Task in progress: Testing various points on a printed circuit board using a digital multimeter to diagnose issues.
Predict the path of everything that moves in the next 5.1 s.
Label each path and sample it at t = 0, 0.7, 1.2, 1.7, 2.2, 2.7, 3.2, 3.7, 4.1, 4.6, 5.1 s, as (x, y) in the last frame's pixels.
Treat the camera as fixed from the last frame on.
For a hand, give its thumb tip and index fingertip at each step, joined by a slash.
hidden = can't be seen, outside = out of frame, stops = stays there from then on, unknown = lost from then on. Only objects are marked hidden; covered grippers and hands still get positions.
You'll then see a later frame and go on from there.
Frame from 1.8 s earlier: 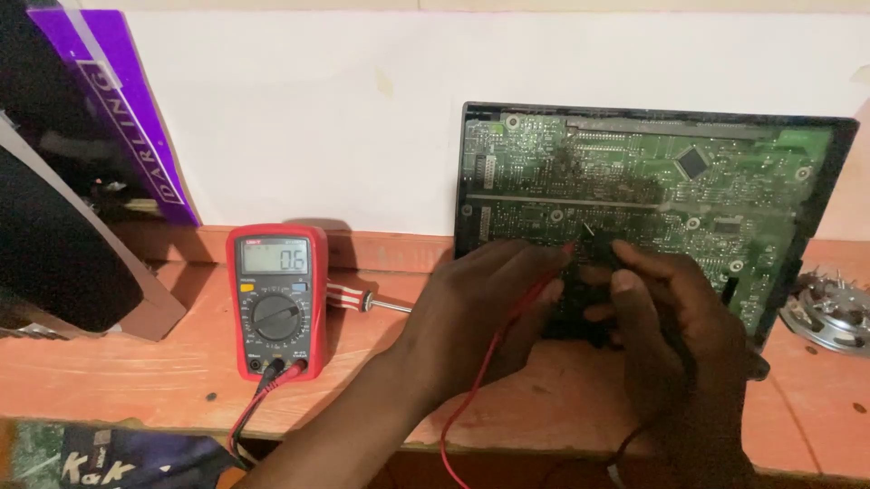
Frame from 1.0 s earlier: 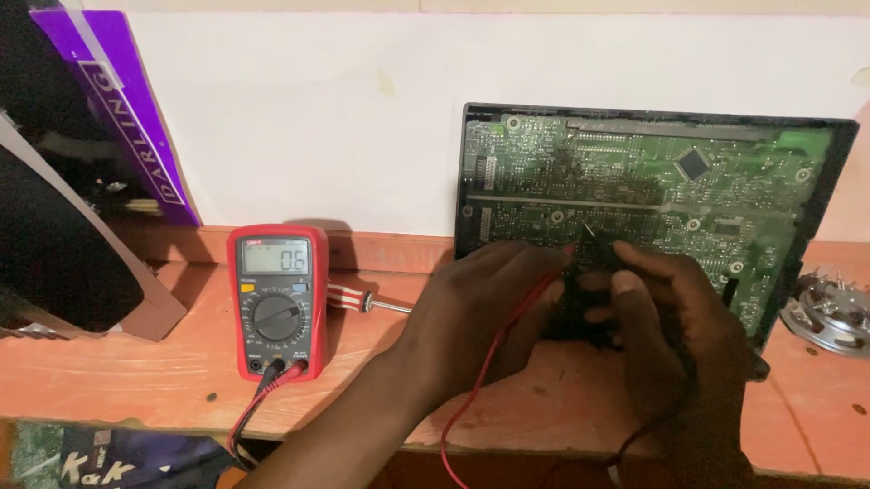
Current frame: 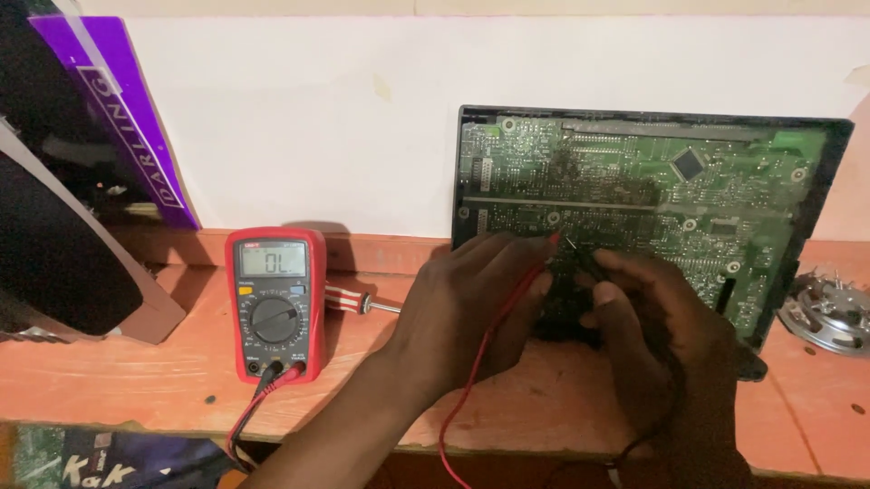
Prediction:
black multimeter probe: (614, 283) (615, 283) (611, 283) (611, 284) (634, 276) (620, 277) stops
left hand: (539, 279)/(556, 244) (539, 280)/(555, 245) (538, 279)/(554, 245) (537, 276)/(552, 254) (542, 285)/(559, 248) (542, 290)/(558, 256) (543, 289)/(558, 259) (539, 289)/(557, 257) (534, 288)/(553, 267) (540, 293)/(560, 257) (541, 292)/(557, 263)
right hand: (608, 293)/(601, 257) (602, 295)/(597, 260) (597, 294)/(594, 262) (596, 297)/(593, 261) (625, 287)/(622, 247) (604, 289)/(605, 249) (602, 289)/(603, 248) (603, 287)/(600, 249) (598, 291)/(597, 253) (609, 286)/(607, 249) (607, 287)/(608, 247)

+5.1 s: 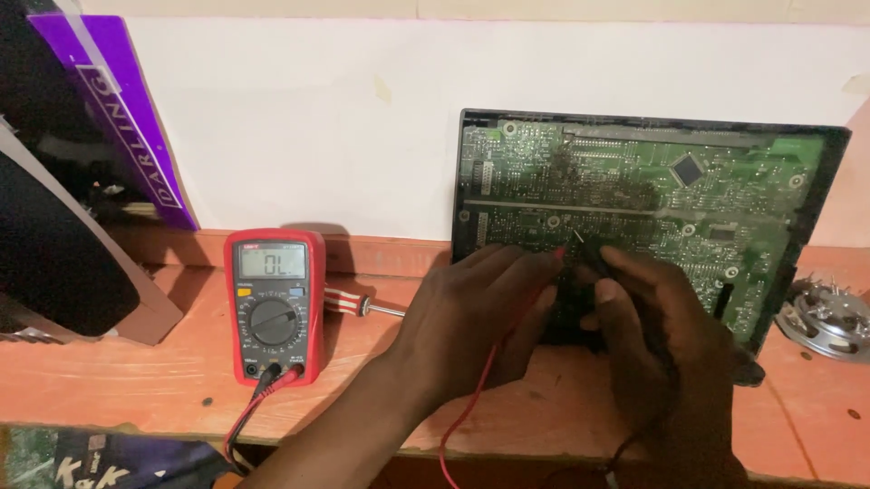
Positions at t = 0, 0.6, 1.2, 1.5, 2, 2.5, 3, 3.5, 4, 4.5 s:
red multimeter probe: (536, 285) (535, 285) (518, 284) (520, 288) (517, 269) (454, 239) (463, 254) (473, 257) (462, 265) (466, 266)
black multimeter probe: (621, 280) (619, 281) (602, 301) (611, 295) (620, 293) (625, 251) (569, 226) (566, 231) (556, 231) (557, 232)
left hand: (541, 296)/(558, 267) (542, 293)/(560, 266) (531, 284)/(534, 272) (535, 282)/(534, 275) (530, 263)/(525, 275) (472, 224)/(461, 205) (475, 242)/(476, 234) (481, 247)/(487, 224) (472, 246)/(476, 244) (477, 249)/(477, 252)
right hand: (607, 292)/(608, 251) (605, 294)/(603, 258) (583, 307)/(585, 268) (595, 300)/(599, 270) (599, 304)/(607, 273) (614, 261)/(623, 224) (544, 220)/(547, 194) (542, 232)/(542, 197) (543, 239)/(546, 203) (539, 242)/(543, 203)

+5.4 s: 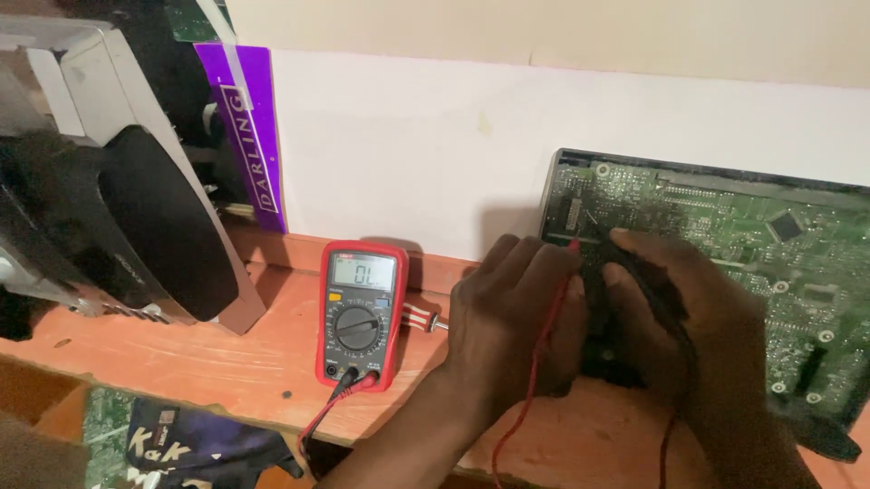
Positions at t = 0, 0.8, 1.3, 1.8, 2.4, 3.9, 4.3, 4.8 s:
black multimeter probe: (638, 272) (634, 273) (670, 262) (647, 270) (641, 274) (645, 274) (647, 274) (661, 271)
left hand: (572, 280)/(568, 279) (571, 278)/(568, 289) (577, 279)/(574, 281) (579, 279)/(577, 285) (586, 286)/(585, 286) (588, 288)/(580, 289) (587, 288)/(583, 287) (594, 289)/(591, 282)
right hand: (617, 280)/(623, 243) (612, 280)/(616, 243) (649, 268)/(655, 236) (625, 275)/(629, 238) (620, 278)/(625, 243) (623, 281)/(628, 245) (623, 277)/(629, 241) (644, 274)/(650, 245)

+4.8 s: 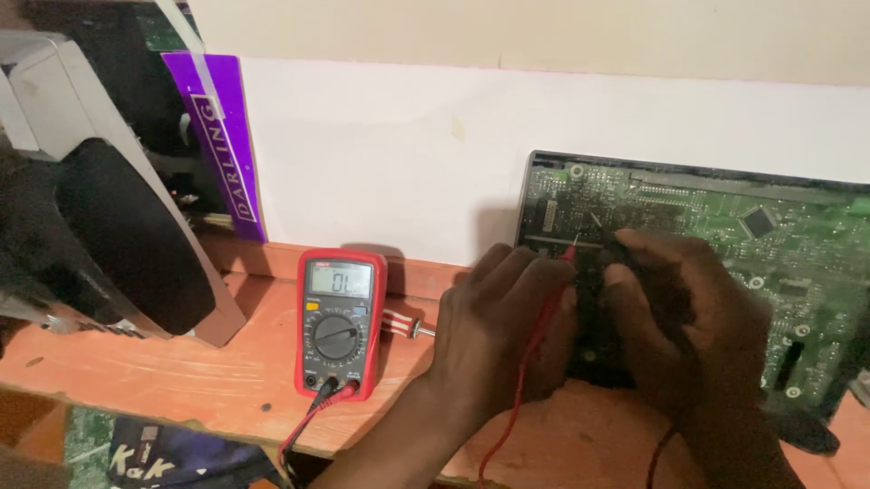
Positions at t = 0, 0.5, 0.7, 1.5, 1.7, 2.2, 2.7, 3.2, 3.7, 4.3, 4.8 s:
red multimeter probe: (552, 297) (552, 294) (552, 293) (552, 294) (552, 294) (561, 294) (564, 295) (563, 295) (562, 294) (569, 295) (570, 294)
black multimeter probe: (639, 270) (633, 275) (628, 275) (628, 275) (657, 271) (656, 277) (651, 274) (645, 274) (644, 276) (668, 279) (657, 277)
left hand: (570, 291)/(567, 284) (563, 282)/(567, 276) (565, 286)/(567, 275) (567, 290)/(568, 277) (564, 290)/(565, 274) (573, 292)/(580, 272) (579, 291)/(584, 269) stops
right hand: (622, 274)/(627, 244) (614, 272)/(619, 239) (608, 275)/(615, 240) (610, 274)/(612, 243) (637, 269)/(643, 241) (640, 270)/(644, 249) (635, 267)/(638, 243) (627, 268)/(632, 244) (625, 270)/(626, 251) (652, 271)/(655, 251) (639, 269)/(643, 247)

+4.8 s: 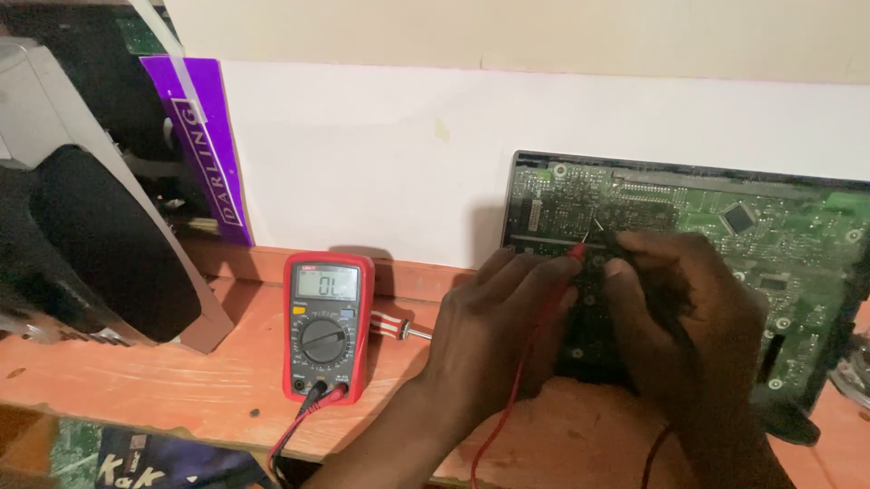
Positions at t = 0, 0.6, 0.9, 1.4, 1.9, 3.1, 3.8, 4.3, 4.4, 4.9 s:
black multimeter probe: (642, 273) (637, 276) (639, 275) (652, 274) (641, 278) (683, 271) (652, 288) (647, 290) stops
right hand: (624, 266)/(628, 245) (620, 267)/(624, 248) (622, 267)/(623, 249) (637, 265)/(643, 246) (623, 272)/(626, 252) (668, 261)/(676, 248) (627, 288)/(638, 256) (622, 289)/(631, 253) (623, 289)/(630, 255) (616, 293)/(625, 259)

